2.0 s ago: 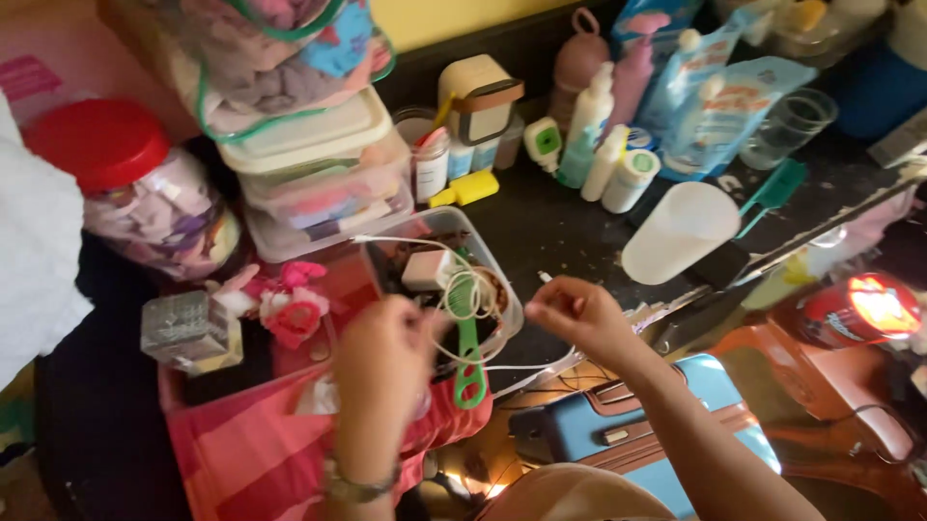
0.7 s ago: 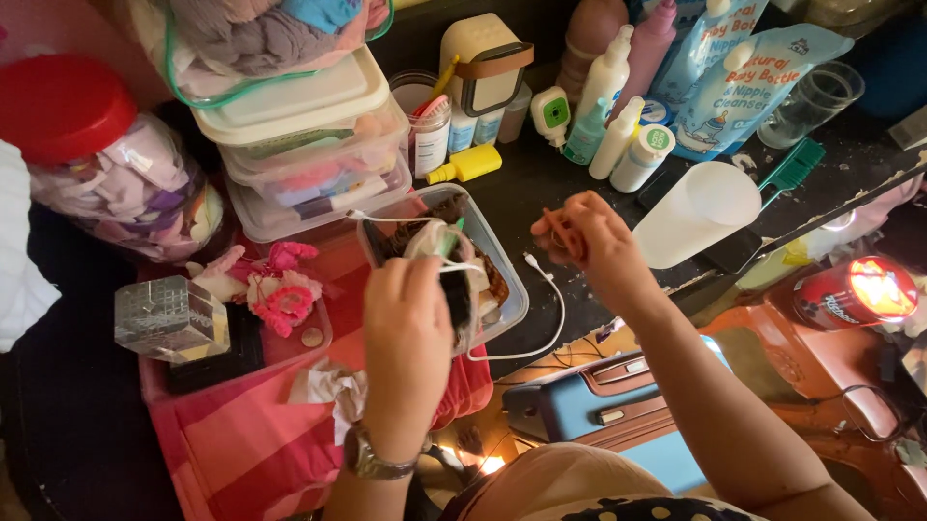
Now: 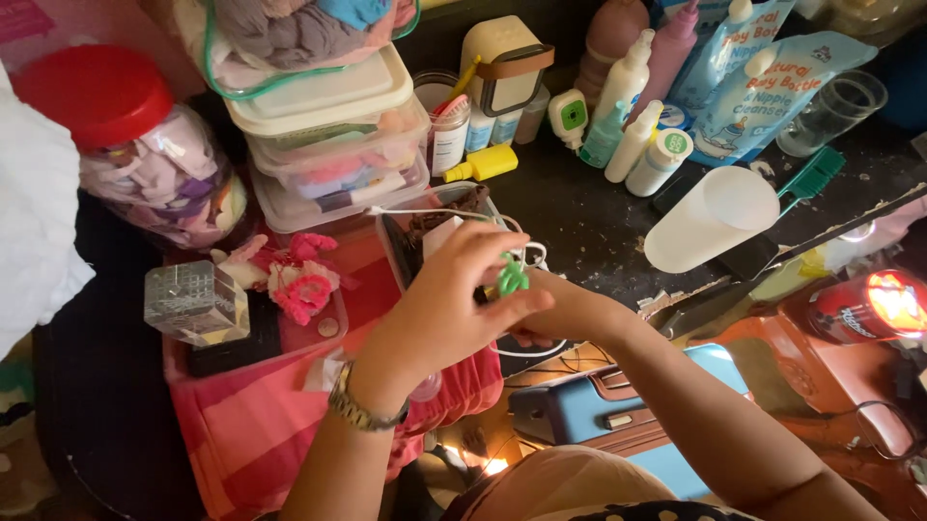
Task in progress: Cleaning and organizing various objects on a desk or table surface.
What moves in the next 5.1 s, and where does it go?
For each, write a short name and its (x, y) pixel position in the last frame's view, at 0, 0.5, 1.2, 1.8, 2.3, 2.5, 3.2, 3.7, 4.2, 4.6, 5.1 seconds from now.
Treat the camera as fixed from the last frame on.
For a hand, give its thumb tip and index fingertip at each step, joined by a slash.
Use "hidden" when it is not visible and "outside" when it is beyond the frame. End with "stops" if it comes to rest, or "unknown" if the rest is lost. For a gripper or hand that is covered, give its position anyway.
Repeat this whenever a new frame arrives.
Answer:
clear plastic tub: (442, 246) (455, 276) (463, 278) (461, 269) (457, 276) (454, 276) (455, 260) stops
white charger with cable: (446, 239) (479, 254) (479, 254) (479, 254) (479, 254) (479, 254) (446, 248) (452, 249) (452, 240) (433, 241) (439, 236)
light green comb: (510, 275) (475, 283) stops
yellow hair claw: hidden (440, 244) (423, 262) (421, 276) (420, 288) stops
orange dotted hair claw: hidden hidden hidden hidden (437, 271) (434, 285) (419, 284) (430, 280) stops
large mauve hair claw: (456, 207) (456, 207) (456, 207) (456, 207) (456, 207) (456, 207) (456, 207) (446, 185) (391, 212) (338, 237) (256, 277)
pink clothespin: (544, 268) (532, 292) (534, 283) (535, 276) hidden hidden hidden hidden hidden hidden hidden
pink clothespin: (554, 279) (544, 299) (546, 292) (547, 286) hidden hidden hidden hidden hidden hidden hidden
left hand: (534, 295)/(512, 241) (423, 243)/(420, 226) (400, 230)/(394, 221) (457, 280)/(452, 282) (420, 268)/(413, 279) (416, 279)/(412, 290) (392, 256)/(386, 243) (418, 187)/(422, 174) (418, 181)/(429, 144) (415, 187)/(390, 174) (276, 283)/(235, 275)
right hand: (490, 313)/(496, 321) (510, 269)/(478, 273) (538, 268)/(509, 263) (527, 247)/(498, 249) (534, 265)/(508, 264) (532, 288)/(519, 297) (507, 273)/(536, 248) (495, 310)/(487, 278) (478, 316)/(468, 273) (478, 317)/(467, 271) (525, 293)/(518, 242)

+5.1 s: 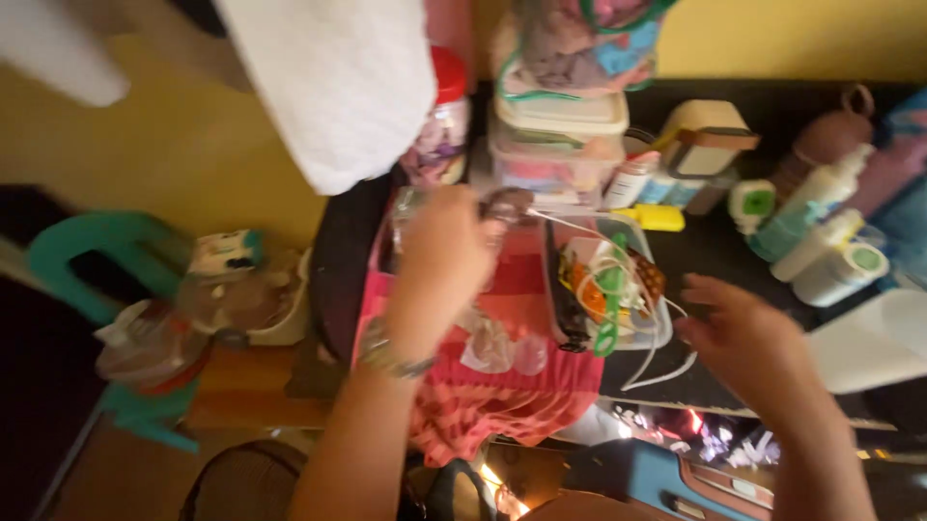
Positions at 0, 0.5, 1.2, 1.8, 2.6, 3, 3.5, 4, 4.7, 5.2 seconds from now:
clear plastic tub: (604, 282) (604, 282) (604, 282) (607, 283) (602, 282) (604, 289) (636, 305) stops
large mauve hair claw: (505, 207) (329, 227) (337, 237) (337, 237) (337, 237) (337, 237) hidden hidden hidden hidden
small black clip: hidden hidden hidden hidden hidden (605, 268) outside outside outside outside
left hand: (497, 225)/(476, 209) (297, 215)/(293, 216) (536, 262)/(533, 253) (596, 358)/(590, 343) (438, 257)/(431, 251) (601, 268)/(598, 264) outside outside outside outside
right hand: (666, 329)/(677, 285) (492, 341)/(481, 305) (670, 276)/(667, 260) (657, 321)/(668, 320) (643, 282)/(641, 268) (638, 325)/(657, 321) outside/(919, 417) outside outside outside

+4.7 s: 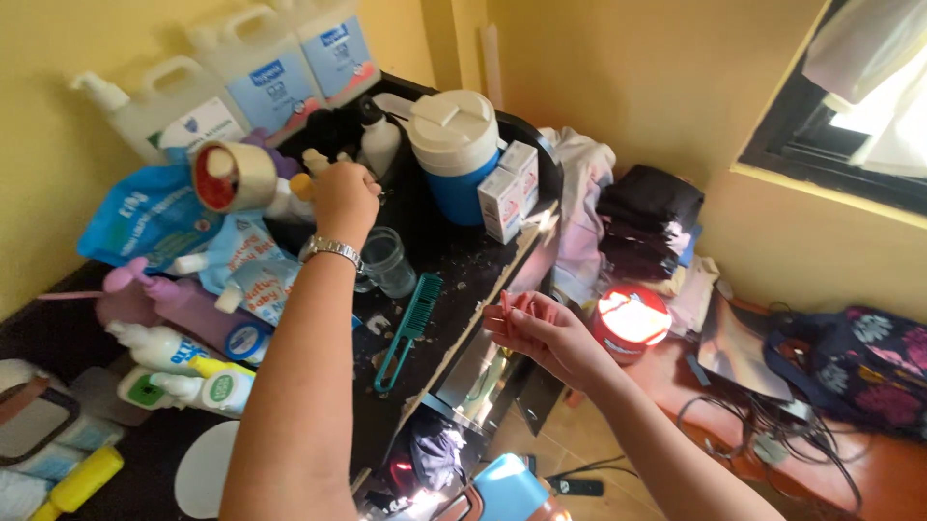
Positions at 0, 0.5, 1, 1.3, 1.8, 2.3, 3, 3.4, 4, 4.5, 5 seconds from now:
pink clothespin: (505, 307) (448, 242) (436, 221) (398, 164) (385, 161) stops
pink clothespin: (517, 311) (462, 240) (473, 254) (477, 263) (474, 222) (405, 128) (393, 161) stops
light blue cleanser refill pouch: (268, 278) (268, 278) (268, 278) (268, 278) (268, 278) (268, 278) (315, 298) (296, 296) (276, 284) stops
frosted white plastic cup: (207, 470) (207, 470) (207, 470) (207, 470) (207, 470) (207, 470) (207, 470) (207, 470) (207, 470) (239, 385) (429, 218)
left hand: (373, 187)/(369, 190) (437, 198)/(412, 192) (429, 209)/(415, 197) (385, 136)/(376, 111) (491, 233)/(470, 234) (414, 110)/(390, 113) (309, 237)/(294, 230) (280, 269)/(271, 263) (269, 373)/(191, 327) (269, 399)/(191, 347) (451, 223)/(410, 166)
right hand: (517, 311)/(504, 303) (459, 244)/(448, 237) (456, 253)/(459, 242) (456, 264)/(463, 259) (451, 242)/(460, 214) (399, 243)/(405, 196) (386, 353)/(387, 302) (297, 370)/(314, 305) (306, 430)/(309, 358) (344, 409)/(351, 356) (436, 284)/(468, 225)

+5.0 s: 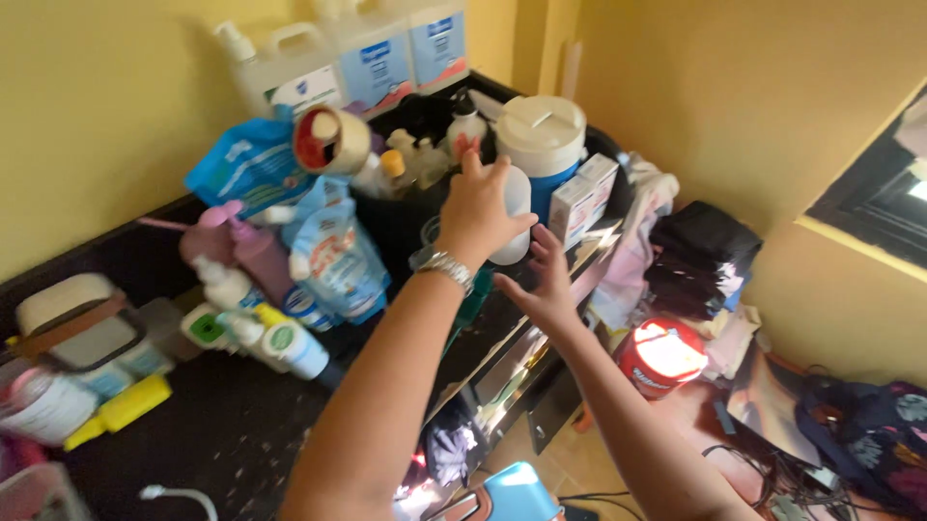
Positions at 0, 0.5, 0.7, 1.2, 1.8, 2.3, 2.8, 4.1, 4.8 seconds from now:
clear plastic tub: (32, 495) (32, 495) (32, 495) (32, 495) (32, 495) (32, 495) (32, 495) outside outside
white charger with cable: outside outside outside outside outside outside outside (23, 497) outside
dark teal comb: (471, 307) (471, 307) (471, 307) (491, 280) (154, 461) outside hidden outside outside
clear glass mug: (433, 236) (433, 236) (457, 240) (463, 224) stops
left hand: (532, 223)/(505, 161) (444, 246)/(428, 235) (454, 255)/(434, 244) (468, 288)/(466, 298) outside/(191, 502) outside outside outside outside
right hand: (498, 278)/(540, 228) (500, 239)/(535, 202) (500, 239)/(535, 203) (518, 247)/(543, 217) (380, 379)/(377, 359) outside (12, 481)/(29, 400) outside/(70, 499) outside/(4, 518)

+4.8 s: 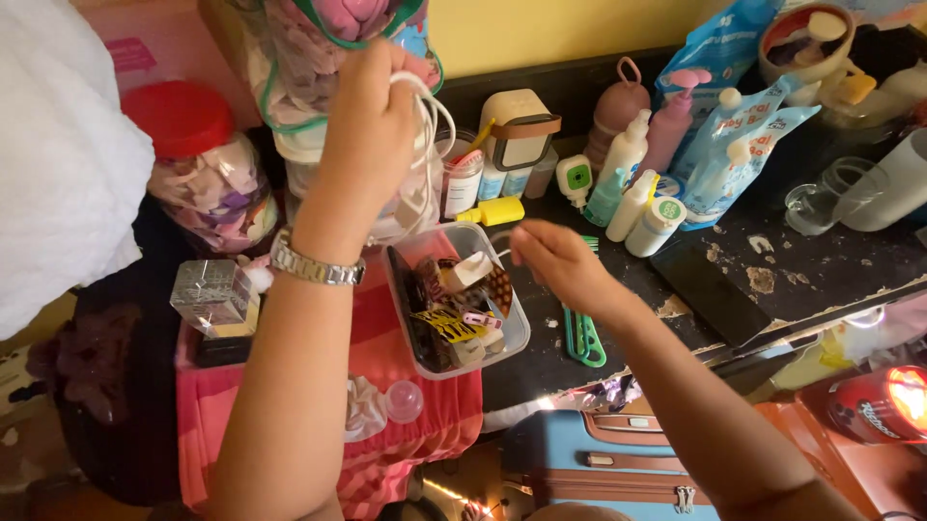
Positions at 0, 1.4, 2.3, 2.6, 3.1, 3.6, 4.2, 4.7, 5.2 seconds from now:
clear plastic tub: (456, 301) (456, 301) (466, 296) (457, 305) (416, 306) (408, 303) stops
white charger with cable: (417, 181) (492, 162) (421, 168) (459, 279) (420, 284) (405, 293) stops
small yellow spray bottle: (492, 211) (492, 211) (492, 211) (492, 211) (492, 211) (492, 211) (504, 213) (526, 356) (553, 308)
crumpled white tissue: (364, 408) (364, 408) (364, 408) (364, 408) (364, 408) (326, 391) (494, 400) (495, 367) (516, 283)
clear round bottle cap: (404, 401) (404, 401) (404, 401) (404, 401) (404, 401) (443, 348) (493, 279) (526, 191) (523, 197)
left hand: (399, 81)/(409, 79) (513, 208)/(482, 157) (448, 190)/(434, 181) (436, 266)/(423, 269) (420, 290)/(394, 239) (422, 389)/(377, 353) (495, 299)/(493, 253) (524, 216)/(544, 176) (527, 212)/(525, 169)
right hand: (517, 237)/(521, 265) outside/(604, 88) (505, 283)/(498, 290) (495, 287)/(499, 290) (468, 296)/(470, 302) (494, 254)/(491, 242) (501, 229)/(509, 209) (501, 365)/(523, 315) (527, 302)/(540, 298)

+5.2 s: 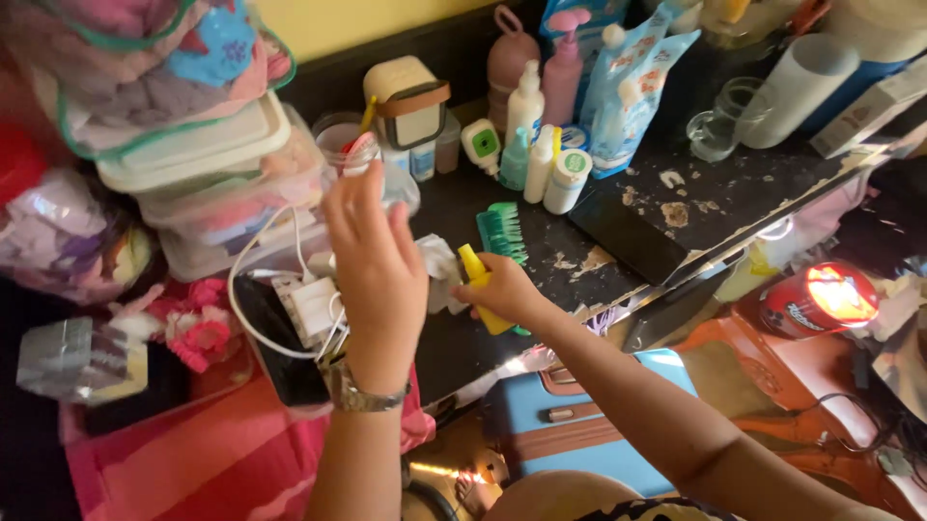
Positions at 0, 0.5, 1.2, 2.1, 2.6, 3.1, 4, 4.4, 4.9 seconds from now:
small yellow spray bottle: (484, 289) (560, 254) (552, 242) (577, 190) (591, 163) stops
crumpled white tissue: (440, 272) (421, 263) stops
small green and white device: (481, 143) (481, 143) (481, 143) (481, 143) (453, 126) (476, 146) (458, 122) stops
left hand: (404, 208)/(383, 163) (481, 246)/(464, 246) (469, 250)/(451, 242) (605, 127)/(600, 130) (514, 114)/(508, 105) (484, 163)/(444, 145) (471, 133)/(475, 147) (481, 134)/(486, 157) (464, 322)/(462, 306)
right hand: (455, 289)/(469, 281) (542, 255)/(554, 233) (538, 250)/(554, 228) (599, 211)/(628, 168) (587, 236)/(603, 206) (557, 257)/(553, 228) (548, 257)/(544, 232) (550, 255)/(546, 231) (516, 257)/(514, 240)

